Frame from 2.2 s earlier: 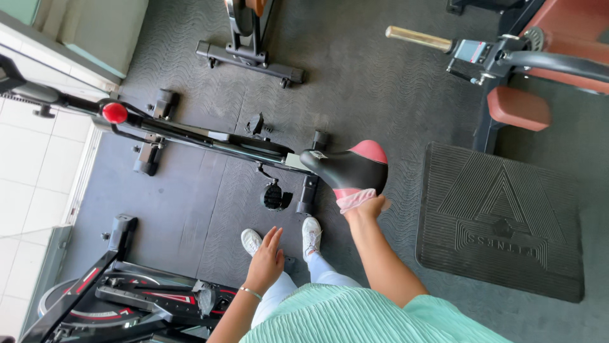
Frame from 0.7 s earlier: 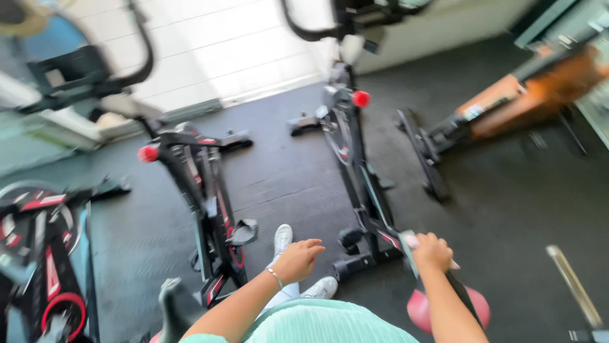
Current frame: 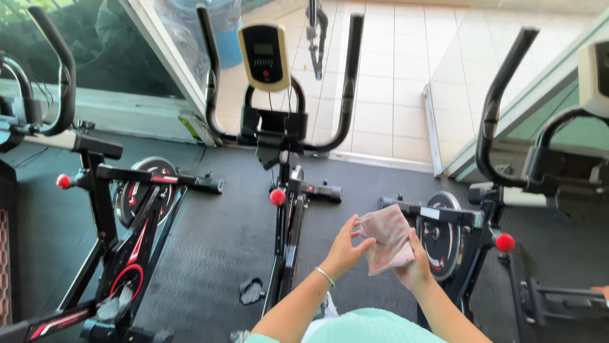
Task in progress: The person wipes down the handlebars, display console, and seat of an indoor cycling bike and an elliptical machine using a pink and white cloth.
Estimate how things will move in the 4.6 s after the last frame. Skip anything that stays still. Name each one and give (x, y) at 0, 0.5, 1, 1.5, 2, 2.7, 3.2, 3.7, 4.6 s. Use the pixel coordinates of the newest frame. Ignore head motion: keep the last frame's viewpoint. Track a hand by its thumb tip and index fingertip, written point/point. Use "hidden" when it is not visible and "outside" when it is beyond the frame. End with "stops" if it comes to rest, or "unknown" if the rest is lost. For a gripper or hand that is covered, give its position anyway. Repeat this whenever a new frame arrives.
pink and white cloth: (386, 238) (367, 156) (349, 45) (339, 64) (355, 28) (335, 133) (346, 21) (341, 117) (307, 153)
left hand: (373, 249)/(360, 226) (340, 170)/(334, 160) (311, 150)/(281, 138) (311, 156)/(275, 145) (308, 158)/(272, 147) (310, 160)/(273, 148) (306, 162)/(271, 144) (307, 174)/(272, 148) (298, 186)/(274, 148)
right hand: (414, 236)/(389, 231) (398, 144)/(374, 139) (356, 58)/(368, 37) (333, 68)/(344, 55) (355, 16)/(346, 41) (326, 128)/(336, 122) (344, 17)/(348, 12) (327, 119)/(338, 113) (304, 136)/(311, 145)

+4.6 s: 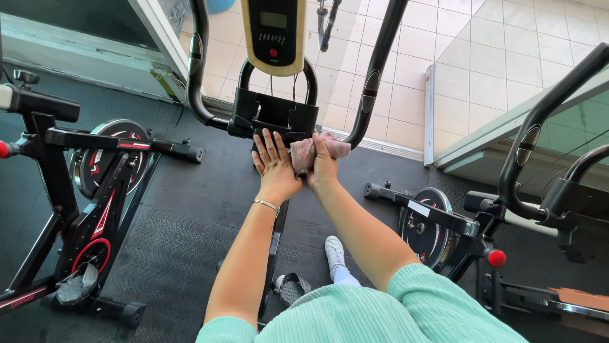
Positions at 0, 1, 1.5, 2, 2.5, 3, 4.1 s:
pink and white cloth: (315, 152) (368, 55) (393, 59) (422, 65) (342, 125) (343, 135) (341, 140)
right hand: (314, 133)/(320, 140) (345, 48)/(374, 39) unknown

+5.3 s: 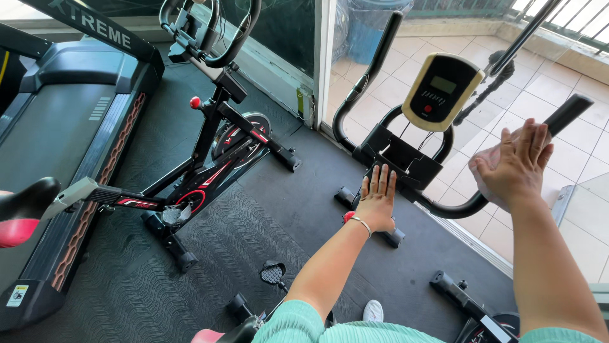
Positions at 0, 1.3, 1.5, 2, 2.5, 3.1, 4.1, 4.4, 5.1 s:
pink and white cloth: (495, 162) (470, 196) (450, 206) (454, 206) (453, 206) (505, 171) (533, 129) (552, 114) (557, 120)
right hand: (476, 164)/(507, 134) (455, 189)/(510, 184) (448, 197)/(472, 202) (451, 193)/(470, 200) (464, 198)/(472, 205) (507, 159)/(510, 165) (536, 115)/(569, 114) (561, 98)/(589, 97) (587, 108)/(559, 113)

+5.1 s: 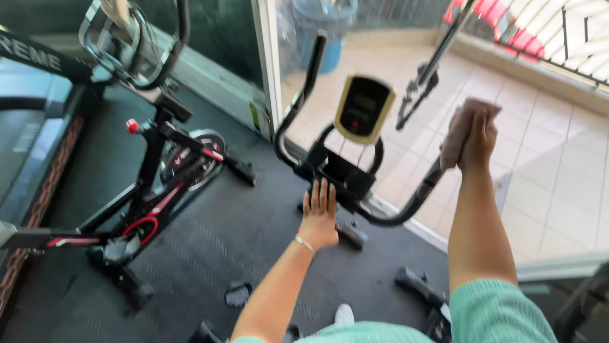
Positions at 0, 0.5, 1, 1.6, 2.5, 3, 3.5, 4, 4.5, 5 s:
pink and white cloth: (463, 127) (393, 211) (369, 201) (368, 160) (373, 159) (379, 152) (376, 152) (368, 160) (383, 176) (344, 191)
left hand: (339, 235)/(333, 195) (329, 236)/(332, 192) (323, 241)/(329, 198) (323, 243)/(328, 198) (324, 240)/(330, 197) (329, 242)/(331, 197) stops
right hand: (484, 115)/(465, 120) (396, 207)/(422, 202) (360, 206)/(367, 199) (364, 159)/(375, 140) (374, 132)/(368, 135) (376, 129)/(372, 128) (375, 124)/(369, 134) (374, 148)/(371, 154) (385, 167)/(389, 167) (340, 194)/(347, 176)

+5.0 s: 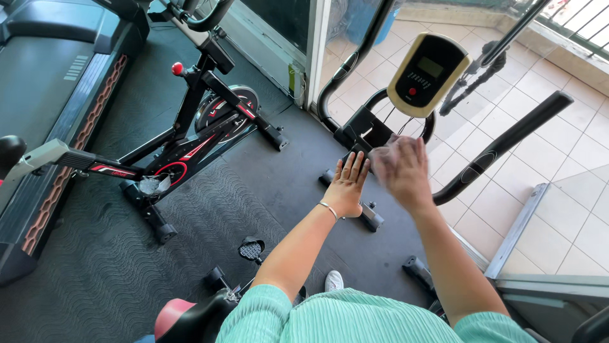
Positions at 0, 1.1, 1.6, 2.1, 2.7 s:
pink and white cloth: (390, 160) (390, 164) (364, 80) (386, 92) (370, 100)
right hand: (385, 163)/(396, 145) (377, 180)/(386, 157) (347, 104)/(354, 90) (344, 94)/(362, 103) (347, 107)/(362, 91)

